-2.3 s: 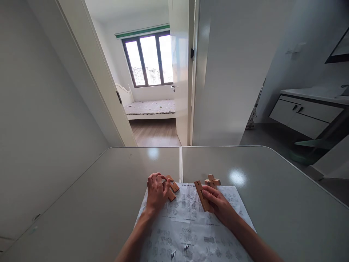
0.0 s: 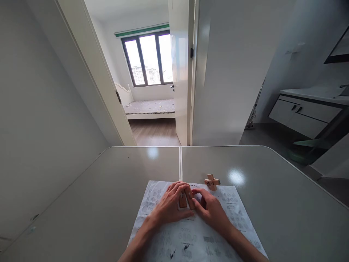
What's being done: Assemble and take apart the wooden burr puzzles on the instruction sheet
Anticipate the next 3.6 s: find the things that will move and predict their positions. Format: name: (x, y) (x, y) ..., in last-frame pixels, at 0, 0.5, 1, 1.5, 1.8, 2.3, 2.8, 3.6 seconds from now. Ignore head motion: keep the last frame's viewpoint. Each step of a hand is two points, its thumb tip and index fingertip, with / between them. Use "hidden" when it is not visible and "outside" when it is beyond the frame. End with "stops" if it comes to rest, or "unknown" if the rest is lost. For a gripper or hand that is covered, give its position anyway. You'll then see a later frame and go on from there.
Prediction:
slotted flat wooden puzzle piece: (189, 198) (184, 192) (164, 182) (160, 179) stops
slotted flat wooden puzzle piece: (183, 199) (179, 197) (167, 190) (156, 184) stops
cross-shaped wooden burr puzzle: (212, 182) (212, 182) (212, 182) (212, 182) (212, 182) (212, 181) (211, 182) (199, 185)
left hand: (177, 211)/(177, 186) (173, 197)/(172, 183) (154, 179)/(150, 172) (163, 185)/(164, 177) (168, 190)/(171, 182) (167, 190)/(171, 183) stops
right hand: (179, 196)/(175, 190) (180, 198)/(176, 190) (180, 196)/(177, 192) (183, 192)/(183, 180) (185, 188)/(189, 175) (185, 188)/(188, 178) (185, 188)/(186, 182) (182, 190)/(180, 189)

